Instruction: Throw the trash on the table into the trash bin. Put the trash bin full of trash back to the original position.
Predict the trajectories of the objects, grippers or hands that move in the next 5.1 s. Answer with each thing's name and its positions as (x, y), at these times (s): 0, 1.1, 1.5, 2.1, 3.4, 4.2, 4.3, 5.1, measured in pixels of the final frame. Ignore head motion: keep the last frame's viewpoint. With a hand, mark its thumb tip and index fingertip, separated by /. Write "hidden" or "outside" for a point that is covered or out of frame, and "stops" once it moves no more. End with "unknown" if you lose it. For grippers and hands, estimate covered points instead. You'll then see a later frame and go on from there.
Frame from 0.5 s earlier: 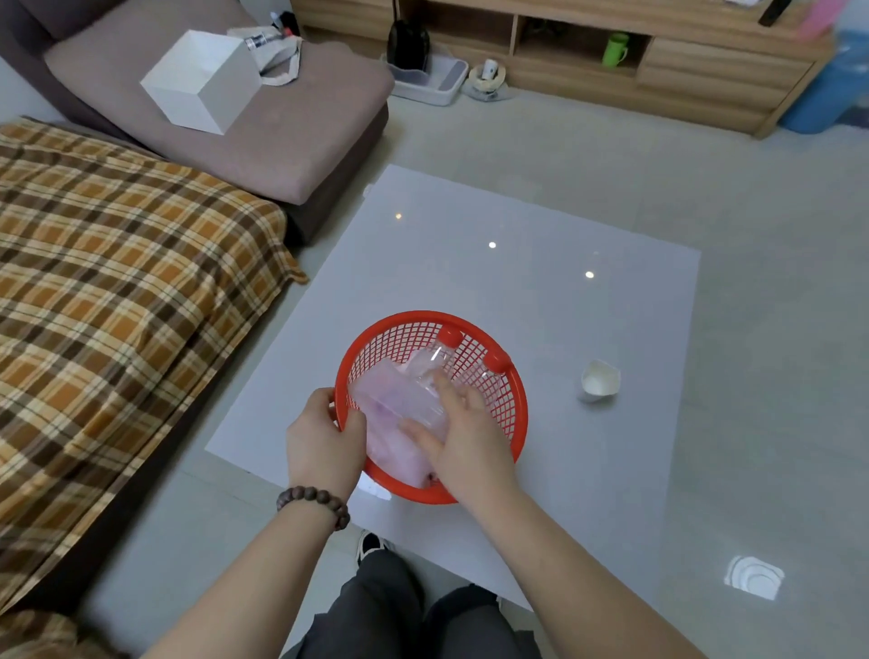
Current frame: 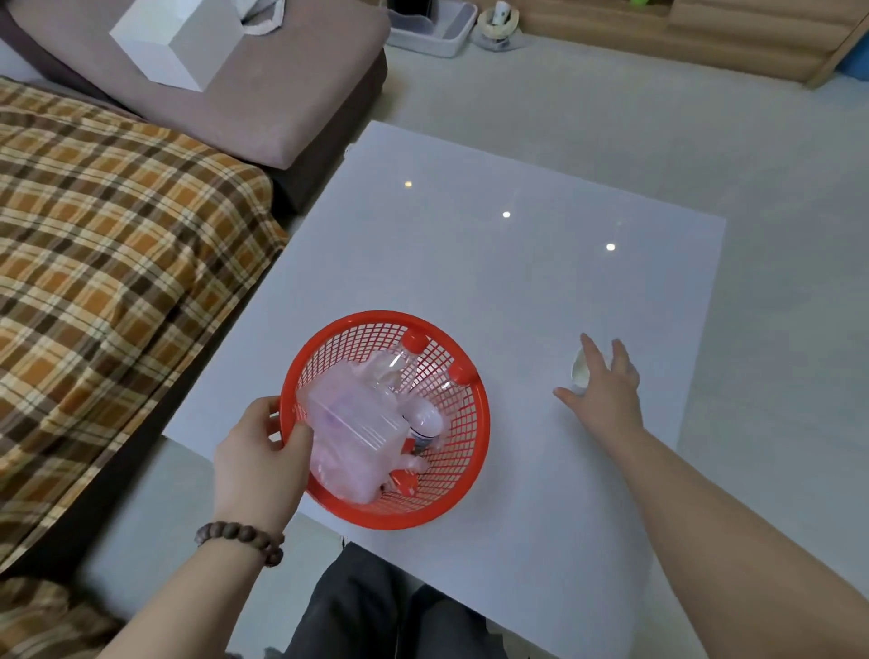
red plastic mesh trash basket: (386, 419) (395, 437) (388, 468) outside outside outside outside outside
white paper cup: (587, 371) (411, 426) (590, 283) stops
left hand: (299, 412)/(297, 400) (293, 426)/(293, 407) (281, 452)/(287, 438) (566, 611)/(579, 603) outside outside outside outside
right hand: (557, 388)/(584, 338) (398, 445)/(417, 367) (478, 518)/(579, 462) outside outside outside outside outside

